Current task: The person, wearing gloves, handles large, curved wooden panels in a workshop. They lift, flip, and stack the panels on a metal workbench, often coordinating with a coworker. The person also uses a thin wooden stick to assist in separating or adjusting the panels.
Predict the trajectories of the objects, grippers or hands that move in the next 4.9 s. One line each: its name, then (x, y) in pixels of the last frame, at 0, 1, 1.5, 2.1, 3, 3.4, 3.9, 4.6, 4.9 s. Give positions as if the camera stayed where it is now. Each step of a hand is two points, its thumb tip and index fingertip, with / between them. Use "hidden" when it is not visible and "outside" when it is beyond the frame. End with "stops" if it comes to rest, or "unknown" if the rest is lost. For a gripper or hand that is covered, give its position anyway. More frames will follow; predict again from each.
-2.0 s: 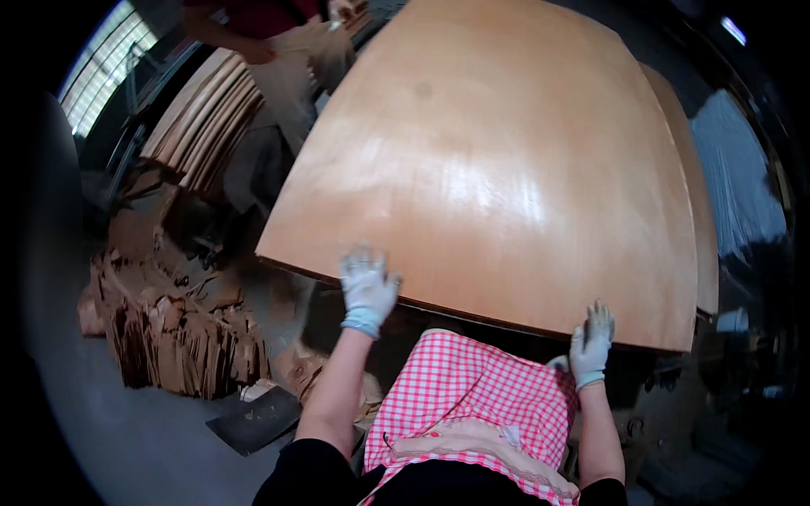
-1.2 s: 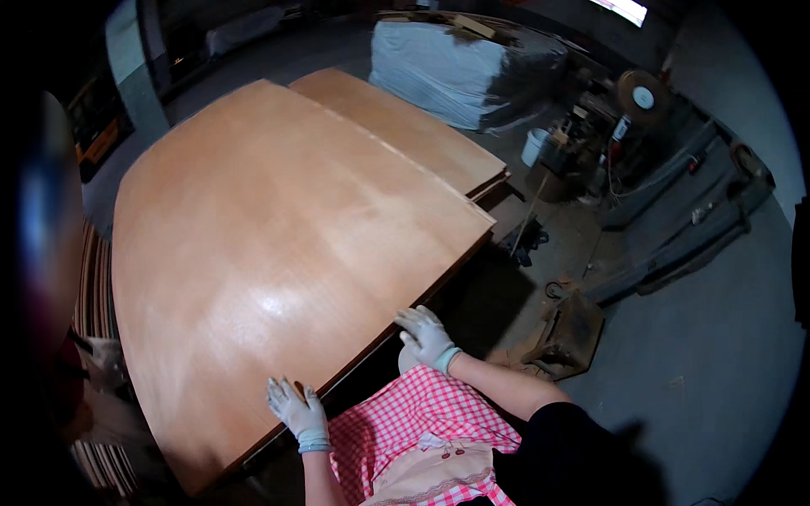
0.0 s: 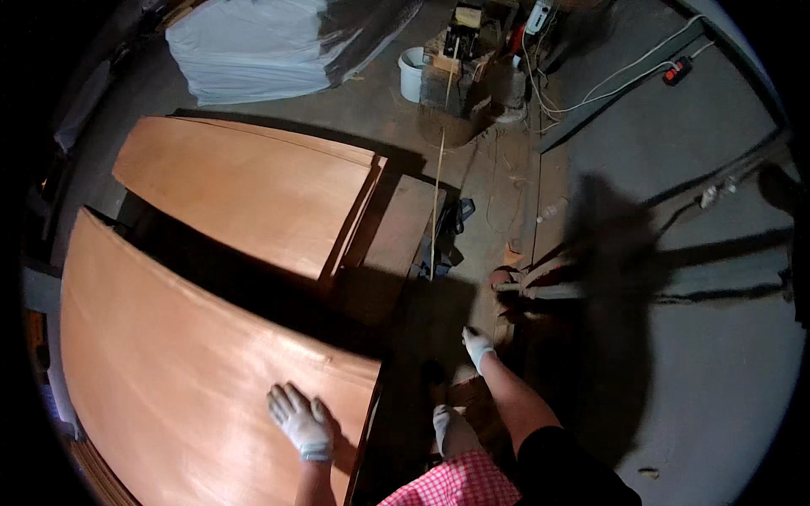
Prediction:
long thin brown tape strip: (437, 202) (445, 254) (425, 352) outside outside outside outside outside outside
left hand: (314, 398)/(285, 382) (312, 403)/(282, 388) (351, 460)/(342, 443) outside outside outside outside stops
right hand: (464, 330)/(463, 331) (434, 333)/(429, 324) (423, 406)/(417, 406) outside outside outside outside outside outside

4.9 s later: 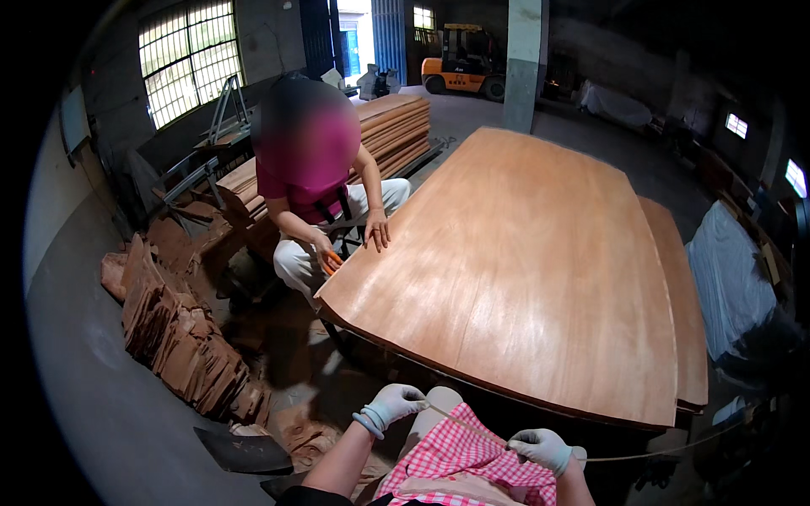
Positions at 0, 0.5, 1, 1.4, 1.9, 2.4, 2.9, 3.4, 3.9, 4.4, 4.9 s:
bundle of thin wood veneer sheets: (525, 266) (525, 266) (525, 266) (525, 266) (525, 266) (525, 266) (525, 266) (525, 266) (525, 266) (555, 279) (588, 269)
long thin brown tape strip: (500, 441) (503, 445) (501, 444) (502, 443) (504, 445) (503, 445) (511, 439) (514, 437) (507, 441) (599, 457) (605, 454)
left hand: (428, 405)/(424, 405) (431, 407)/(428, 407) (430, 406)/(428, 407) (430, 406)/(429, 405) (430, 406)/(427, 406) (432, 407)/(428, 407) (433, 398)/(426, 398) (419, 394)/(412, 396) (389, 376)/(382, 368) (448, 337)/(463, 335) (536, 282)/(534, 236)
right hand: (509, 444)/(506, 450) (516, 448)/(513, 452) (514, 447)/(512, 451) (514, 447)/(512, 450) (513, 447)/(512, 452) (515, 448)/(512, 451) (526, 447)/(525, 448) (535, 444)/(535, 446) (522, 446)/(522, 449) (512, 460)/(507, 462) (515, 450)/(508, 455)

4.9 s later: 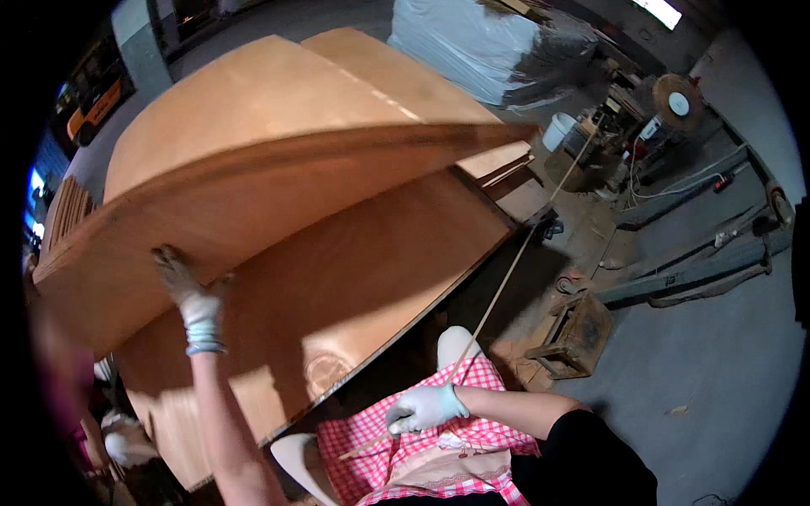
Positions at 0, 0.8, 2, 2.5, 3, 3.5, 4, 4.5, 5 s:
bundle of thin wood veneer sheets: (259, 183) (241, 132) (211, 148) stops
long thin brown tape strip: (478, 331) (475, 322) (454, 353) (379, 400) (366, 404) (345, 408) (328, 403) (295, 421) (280, 421)
left hand: (220, 271)/(163, 248) (209, 201)/(182, 171) (354, 425)/(390, 383) (285, 400)/(294, 397) (270, 422)/(270, 423) (245, 461)/(246, 464) (222, 483)/(226, 486) (220, 478)/(223, 481) (190, 480)/(193, 485)
right hand: (393, 433)/(396, 433) (405, 400)/(406, 404) (392, 406)/(392, 402) (409, 402)/(412, 405) (398, 402)/(403, 399) (390, 384)/(394, 376) (402, 320)/(396, 312) (411, 321)/(417, 311) (444, 289)/(447, 285)

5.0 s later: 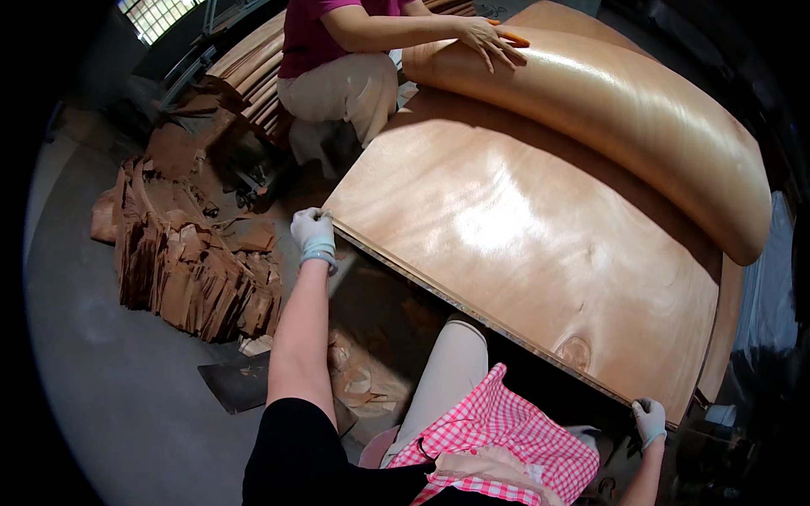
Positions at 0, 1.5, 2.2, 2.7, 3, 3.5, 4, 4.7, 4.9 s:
long thin brown tape strip: (487, 319) (522, 348) (594, 382) (609, 390) (688, 447) (633, 430) (617, 442) (614, 432) (607, 432)
left hand: (325, 213)/(320, 216) (303, 198)/(278, 199) (595, 375)/(607, 332) (582, 367)/(597, 326) (585, 371)/(599, 330) (572, 425)/(582, 403) (494, 364)/(484, 334) (360, 235)/(350, 216) (337, 221)/(329, 208)
right hand: (634, 408)/(634, 407) (610, 390)/(615, 396) (612, 390)/(613, 388) (667, 424)/(667, 422) (673, 428)/(671, 431) (583, 415)/(582, 408) (532, 409)/(528, 405) (544, 394)/(540, 392) (537, 397)/(534, 395)

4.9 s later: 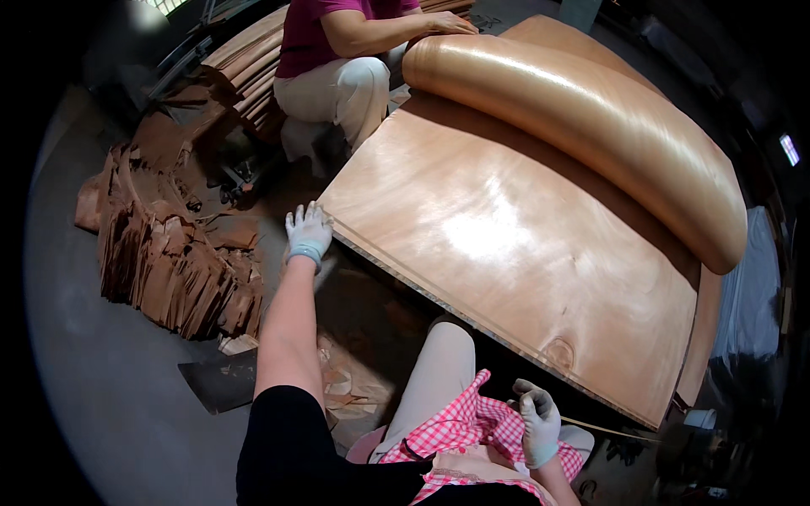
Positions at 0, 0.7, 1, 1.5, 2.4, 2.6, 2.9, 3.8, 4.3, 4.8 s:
long thin brown tape strip: (595, 429) (606, 436) (611, 438) (631, 462) (614, 450) (570, 425) (549, 400) (478, 321) (477, 324) (507, 345)
left hand: (328, 220)/(320, 206) (473, 322)/(472, 295) (532, 377)/(538, 342) (603, 426)/(620, 404) (578, 430)/(581, 427) (557, 400)/(560, 397) (508, 368)/(509, 362) (321, 205)/(318, 207) (309, 209)/(303, 206) (333, 194)/(301, 181)
right hand: (526, 396)/(522, 395) (513, 405)/(506, 399) (538, 418)/(535, 409) (585, 453)/(583, 444) (578, 444)/(607, 416) (575, 437)/(576, 427) (574, 423)/(572, 421) (612, 404)/(615, 407) (602, 397)/(606, 399) (588, 394)/(594, 397)

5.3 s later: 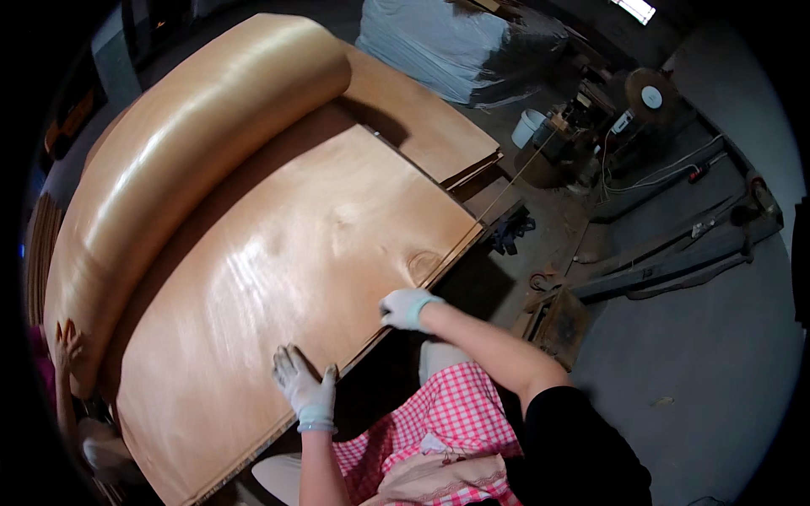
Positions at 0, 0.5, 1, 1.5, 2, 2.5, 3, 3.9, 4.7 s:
long thin brown tape strip: (361, 352) (386, 321) (515, 203) (408, 386) (291, 429) (260, 444) (253, 453) (211, 445) (248, 455)
left hand: (330, 370)/(286, 346) (321, 380)/(277, 357) (327, 377)/(295, 359) (361, 449)/(347, 438) (258, 464)/(251, 468) (195, 493)/(197, 497) (185, 499)/(187, 502) (151, 494)/(151, 493) (184, 504)/(186, 504)
right hand: (388, 321)/(389, 314) (477, 232)/(475, 229) (471, 239)/(476, 234) (347, 464)/(347, 454) (351, 391)/(352, 384) (388, 321)/(395, 316) (368, 337)/(378, 334) (359, 326)/(369, 330) (364, 331)/(373, 334)

